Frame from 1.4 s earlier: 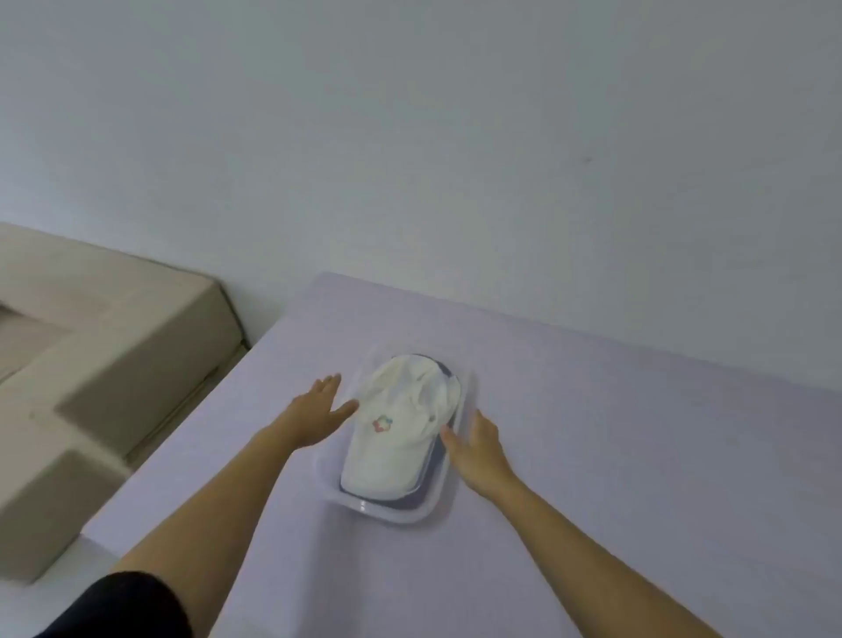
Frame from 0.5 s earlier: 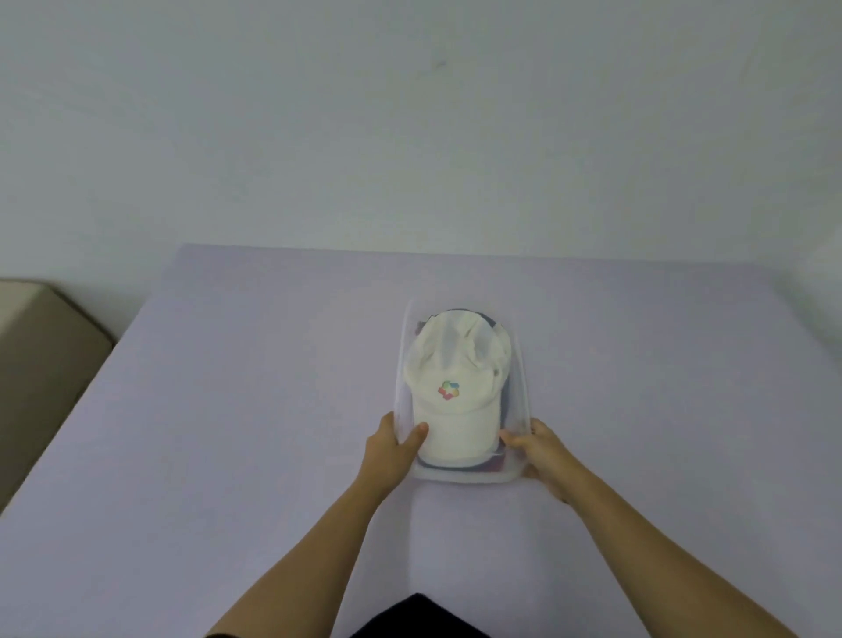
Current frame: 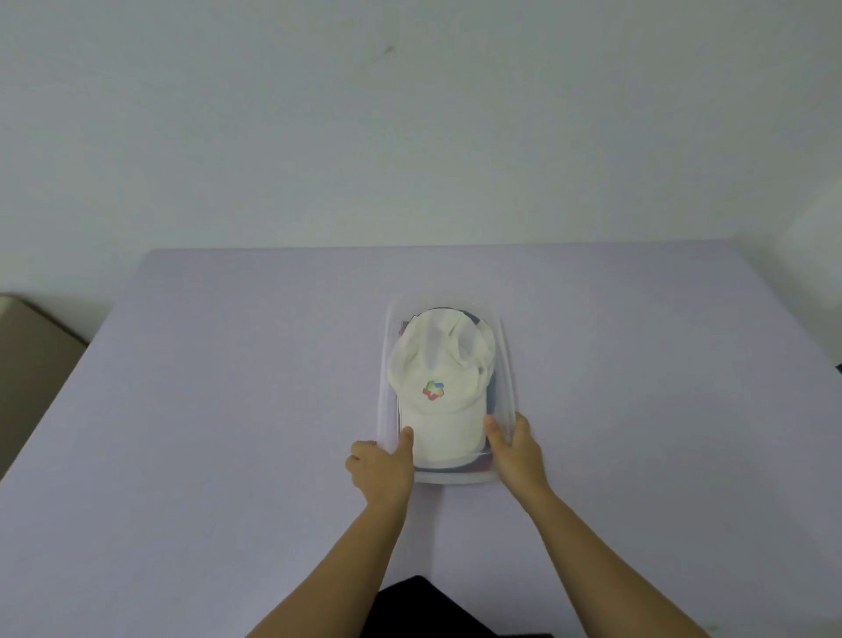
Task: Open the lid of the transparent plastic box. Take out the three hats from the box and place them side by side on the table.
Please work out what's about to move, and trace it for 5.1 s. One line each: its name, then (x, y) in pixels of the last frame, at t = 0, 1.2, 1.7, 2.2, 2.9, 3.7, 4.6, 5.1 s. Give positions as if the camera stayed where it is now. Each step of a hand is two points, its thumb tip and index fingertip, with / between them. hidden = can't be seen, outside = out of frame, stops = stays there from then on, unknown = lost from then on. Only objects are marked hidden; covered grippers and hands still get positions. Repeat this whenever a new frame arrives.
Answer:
transparent plastic lid: (446, 388) (447, 385) (447, 376) (297, 362) (336, 401) (329, 399) stops
white cap with colorful logo: (441, 385) (443, 387) (443, 387) (443, 387) (443, 387) (442, 375) (554, 314) (544, 297)
left hand: (408, 431)/(375, 449) (403, 427)/(372, 443) (411, 420)/(393, 429) (219, 420)/(219, 405) (285, 450)/(266, 451) (394, 411)/(378, 389) (378, 426)/(372, 390) (378, 422)/(372, 387)
right hand: (489, 415)/(509, 410) (496, 413)/(516, 409) (518, 400)/(520, 402) (502, 445)/(517, 398) (507, 448)/(515, 397) (473, 453)/(442, 380) (592, 366)/(565, 322) (563, 352)/(547, 308)

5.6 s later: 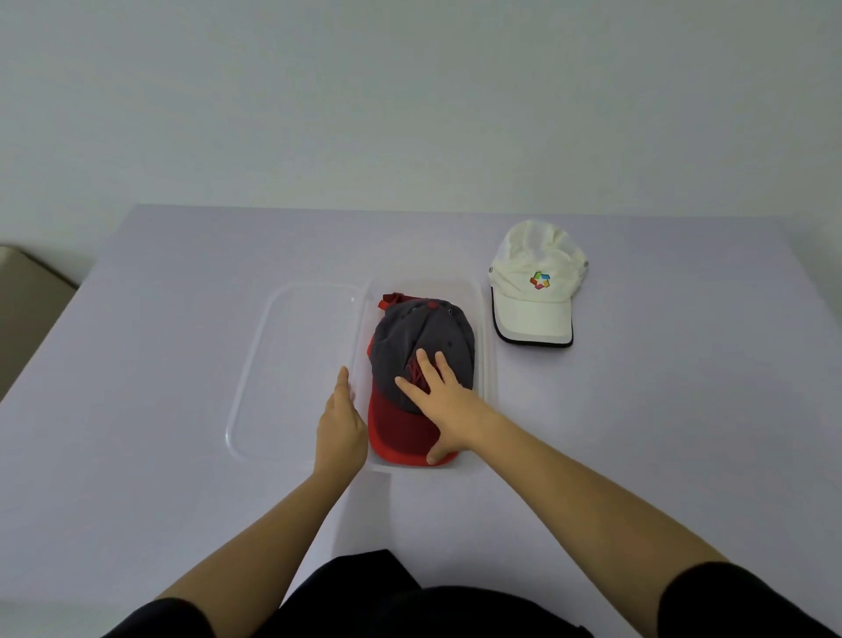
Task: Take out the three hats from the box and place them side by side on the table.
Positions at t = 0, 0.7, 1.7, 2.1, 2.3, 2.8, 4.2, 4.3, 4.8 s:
gray cap with maroon brim: (420, 375) (493, 323) (565, 414) stops
red cap with black patch: hidden (421, 384) (421, 384) (408, 367) (409, 365) (470, 301) (706, 396) stops
left hand: (351, 403)/(342, 368) (346, 407)/(338, 367) (353, 413)/(344, 370) (340, 406)/(332, 361) (350, 403)/(341, 368) (399, 315)/(410, 297) (669, 443)/(668, 407) (626, 454)/(625, 414) (570, 485)/(547, 421)
right hand: (435, 456)/(400, 376) (535, 428)/(516, 364) (450, 429)/(432, 384) (416, 433)/(392, 365) (412, 430)/(399, 370) (467, 380)/(477, 331) (738, 505)/(712, 422) (700, 506)/(672, 431) (610, 494)/(614, 430)

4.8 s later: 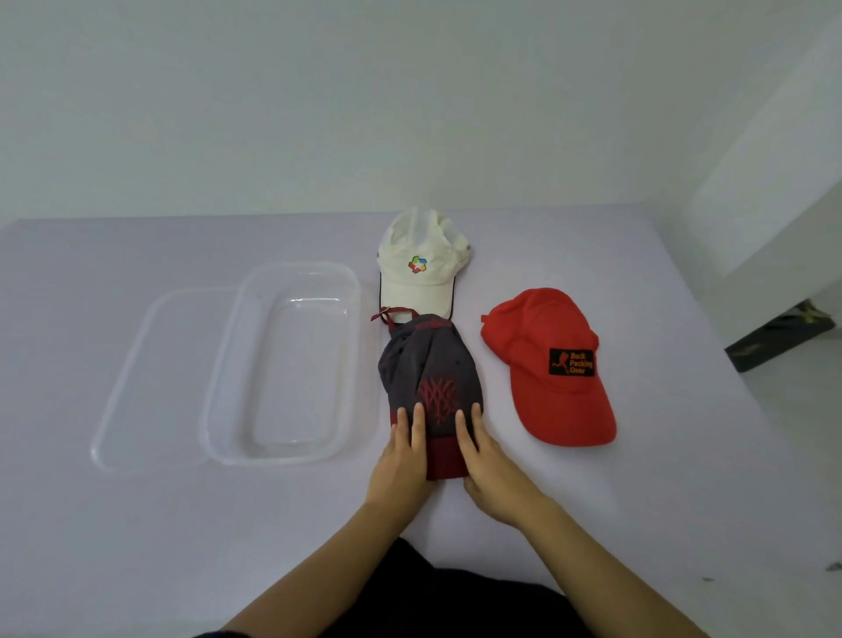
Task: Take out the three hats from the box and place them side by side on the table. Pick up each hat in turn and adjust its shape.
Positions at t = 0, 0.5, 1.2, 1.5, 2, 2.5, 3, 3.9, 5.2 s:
gray cap with maroon brim: (432, 391) (426, 379) (431, 361) (438, 360) (419, 390) (439, 374) (442, 328) (436, 344) (435, 372)
left hand: (433, 459)/(410, 400) (417, 482)/(412, 418) (396, 414)/(376, 367) (384, 410)/(395, 388) (362, 391)/(396, 397) (387, 354)/(414, 363) (430, 422)/(387, 300) (431, 440)/(379, 321) (427, 468)/(429, 370)
right hand: (468, 463)/(467, 402) (468, 483)/(470, 421) (467, 421)/(482, 368) (481, 430)/(487, 367) (486, 395)/(449, 403) (500, 354)/(476, 362) (425, 429)/(507, 308) (429, 460)/(502, 322) (420, 466)/(446, 374)

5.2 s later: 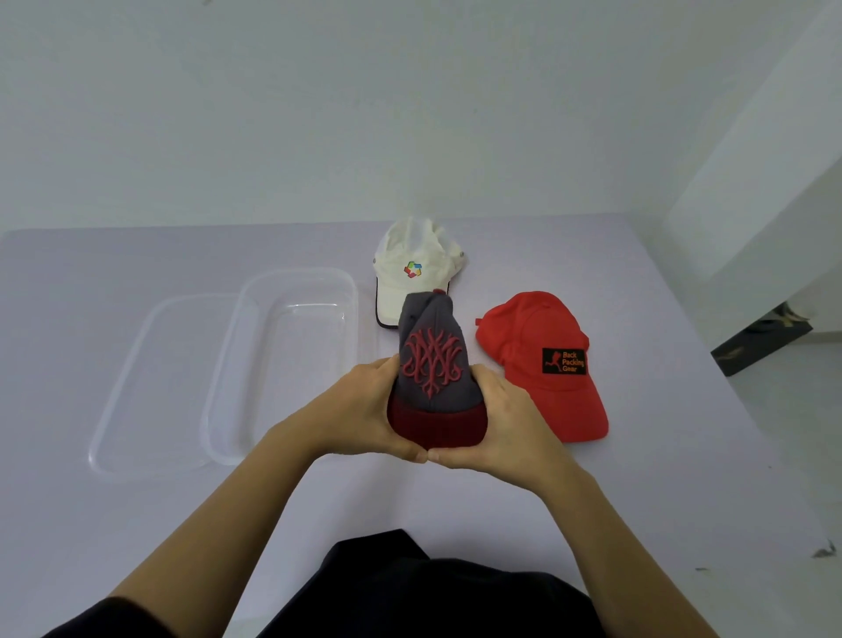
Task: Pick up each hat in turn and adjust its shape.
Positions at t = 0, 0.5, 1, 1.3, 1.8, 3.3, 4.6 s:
gray cap with maroon brim: (435, 368) (433, 358) (438, 323) (428, 342) (445, 333) (414, 401) (446, 390)
red cap with black patch: (547, 364) (547, 364) (547, 364) (547, 364) (547, 364) (547, 364) (572, 344)
left hand: (431, 459)/(431, 366) (433, 460)/(432, 347) (370, 336)/(399, 343) (408, 351)/(433, 356) (344, 293)/(359, 280) (418, 354)/(408, 359) (516, 368)/(507, 390)
right hand: (425, 456)/(447, 369) (427, 458)/(457, 348) (496, 343)/(479, 320) (477, 350)/(445, 354) (499, 343)/(471, 341) (428, 370)/(438, 357) (582, 396)/(574, 391)

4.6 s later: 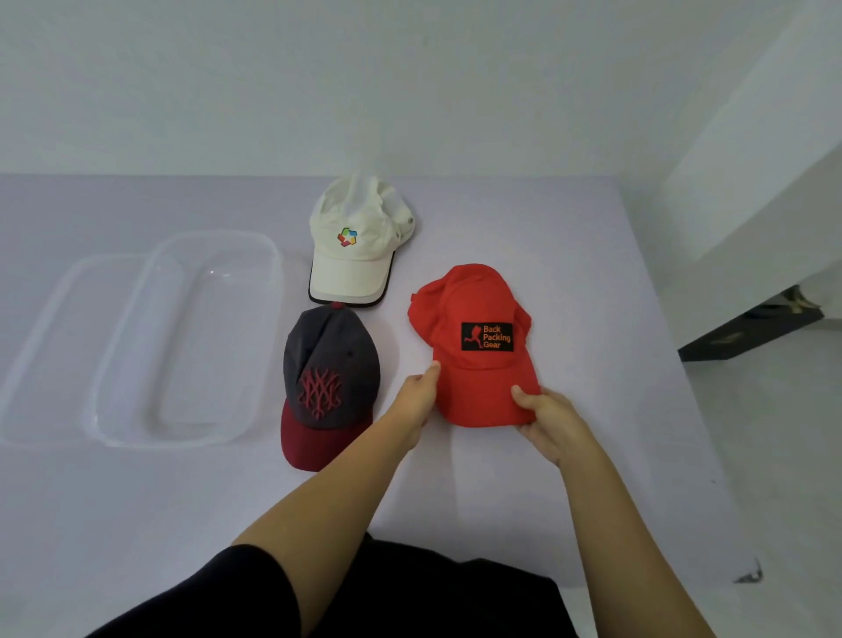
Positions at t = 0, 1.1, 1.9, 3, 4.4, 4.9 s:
red cap with black patch: (476, 343) (486, 320) (465, 327) (477, 403) (444, 400) (444, 400)
left hand: (440, 357)/(437, 377) (451, 318)/(480, 335) (418, 349)/(379, 269) (438, 339)/(441, 344) (369, 281)/(361, 250) (355, 300)/(369, 230)
right hand: (508, 393)/(506, 385) (507, 306)/(469, 322) (477, 387)/(489, 315) (495, 347)/(486, 334) (410, 299)/(417, 280) (408, 325)/(423, 278)

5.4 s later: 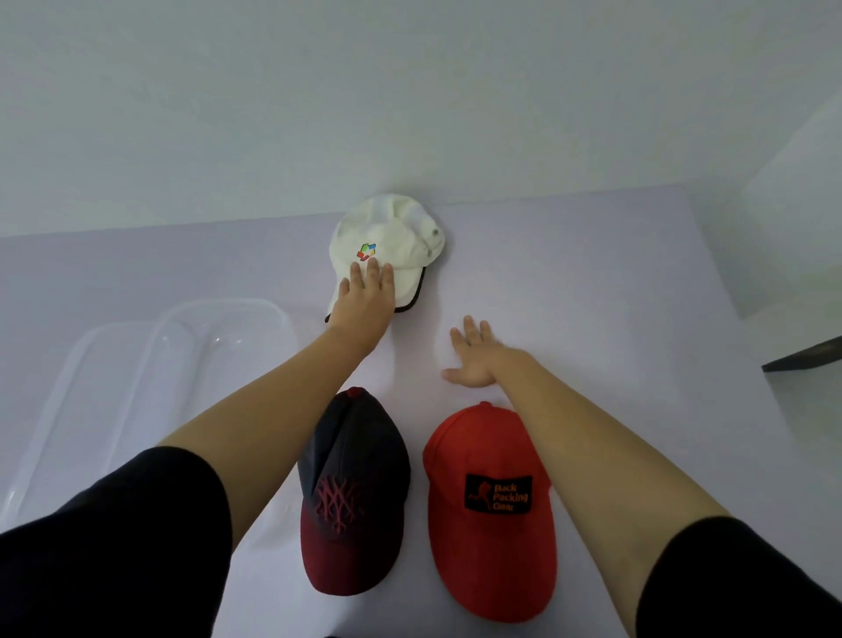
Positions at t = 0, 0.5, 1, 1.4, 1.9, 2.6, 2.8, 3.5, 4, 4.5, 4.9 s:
white cap with colorful logo: (382, 253) (440, 216) (419, 231) (442, 239) (433, 239) (433, 249) (442, 294) (449, 287) (437, 250) (434, 254) (458, 251)
left hand: (363, 316)/(374, 265) (401, 319)/(431, 261) (318, 266)/(359, 279) (358, 261)/(403, 266) (359, 236)/(387, 230) (358, 218)/(404, 238) (377, 267)/(396, 264) (376, 234)/(397, 251) (386, 303)/(421, 314) (371, 292)/(412, 302) (288, 257)/(269, 121)
right hand: (441, 368)/(458, 327) (476, 241)/(451, 236) (489, 270)/(463, 258) (587, 197)/(514, 217) (504, 188)/(472, 218) (507, 212)/(483, 231) (519, 256)/(531, 221) (532, 236)/(505, 254) (536, 274)/(473, 293) (516, 293)/(461, 297) (580, 280)/(499, 286)

